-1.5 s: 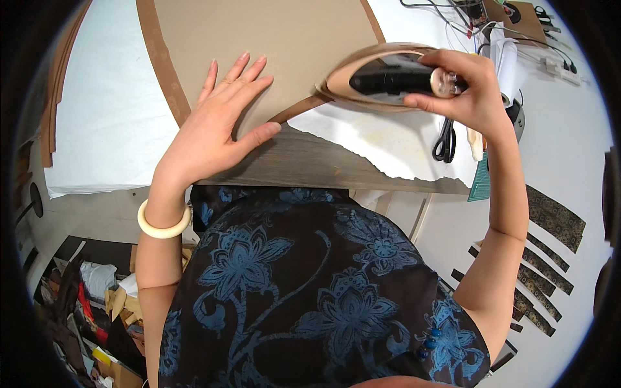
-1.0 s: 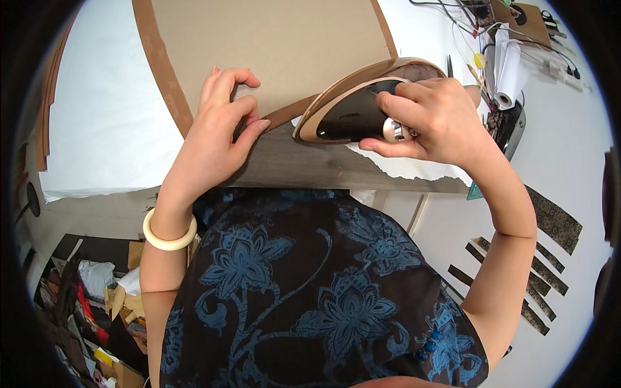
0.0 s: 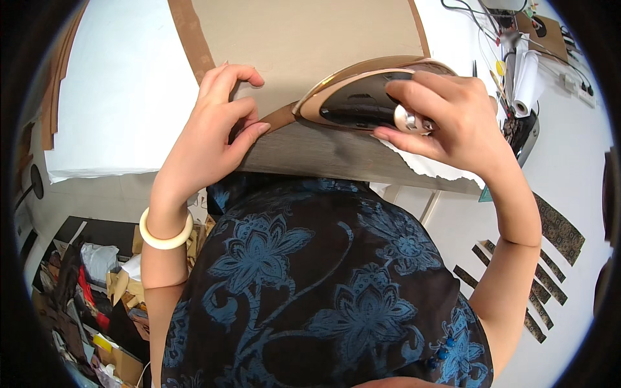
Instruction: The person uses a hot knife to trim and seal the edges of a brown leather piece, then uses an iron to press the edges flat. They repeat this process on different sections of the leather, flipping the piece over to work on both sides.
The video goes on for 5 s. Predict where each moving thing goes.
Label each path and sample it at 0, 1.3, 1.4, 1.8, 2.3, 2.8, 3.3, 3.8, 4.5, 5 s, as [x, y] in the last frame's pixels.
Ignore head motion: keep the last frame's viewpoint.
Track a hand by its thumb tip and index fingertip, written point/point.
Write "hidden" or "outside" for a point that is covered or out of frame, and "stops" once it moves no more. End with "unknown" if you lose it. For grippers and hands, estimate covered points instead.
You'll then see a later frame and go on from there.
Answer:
bronze and black cordless iron: [378, 95] [328, 122] [327, 126] [350, 106] [359, 130] [317, 152] [309, 146] [300, 145] [281, 136] [243, 157]
left hand: [263, 126]/[237, 129] [241, 125]/[221, 128] [241, 124]/[221, 129] [244, 127]/[222, 127] [249, 125]/[228, 123] [244, 124]/[227, 121] [243, 121]/[226, 121] [234, 111]/[231, 110] [202, 68]/[224, 53] [109, 110]/[120, 91]
right hand: [383, 135]/[400, 97] [346, 156]/[344, 119] [336, 160]/[347, 127] [354, 104]/[372, 76] [378, 151]/[389, 110] [327, 189]/[337, 149] [319, 179]/[334, 142] [306, 174]/[332, 142] [287, 138]/[298, 99] [227, 136]/[209, 104]

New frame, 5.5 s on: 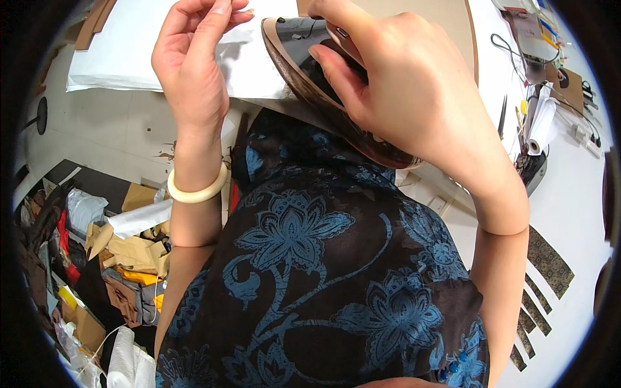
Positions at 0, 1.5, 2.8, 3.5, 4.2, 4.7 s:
bronze and black cordless iron: [335, 89] [428, 76] [378, 89] [481, 92] [483, 107] [588, 152]
brown leather panel with beige backing: [388, 8] [388, 8] [388, 8] [388, 8] [388, 8] outside
left hand: [204, 11]/outside [202, 15]/[213, 4] [213, 14]/[220, 6] [307, 123]/[339, 61] [353, 103]/[360, 47] [323, 41]/outside
right hand: [327, 56]/[338, 37] [420, 62]/[419, 30] [376, 100]/[380, 67] [488, 91]/[504, 78] [480, 110]/[490, 96] [580, 161]/[587, 160]

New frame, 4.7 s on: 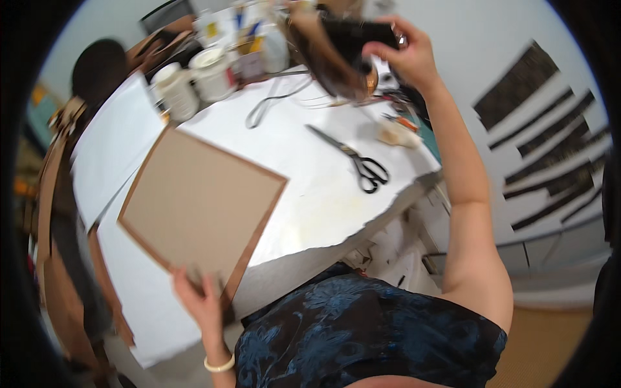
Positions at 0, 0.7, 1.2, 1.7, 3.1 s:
bronze and black cordless iron: [340, 53] [448, 91] stops
brown leather panel with beige backing: [199, 209] [201, 200] [152, 196] [103, 180] [118, 188]
left hand: [211, 275]/[187, 265] [156, 253]/[155, 247] [147, 294]/[137, 285] [116, 313]/[97, 298] unknown
right hand: [370, 53]/[376, 31] [448, 62]/[458, 70] [334, 84]/[334, 71] [204, 125]/[191, 117] [173, 100]/[148, 46]

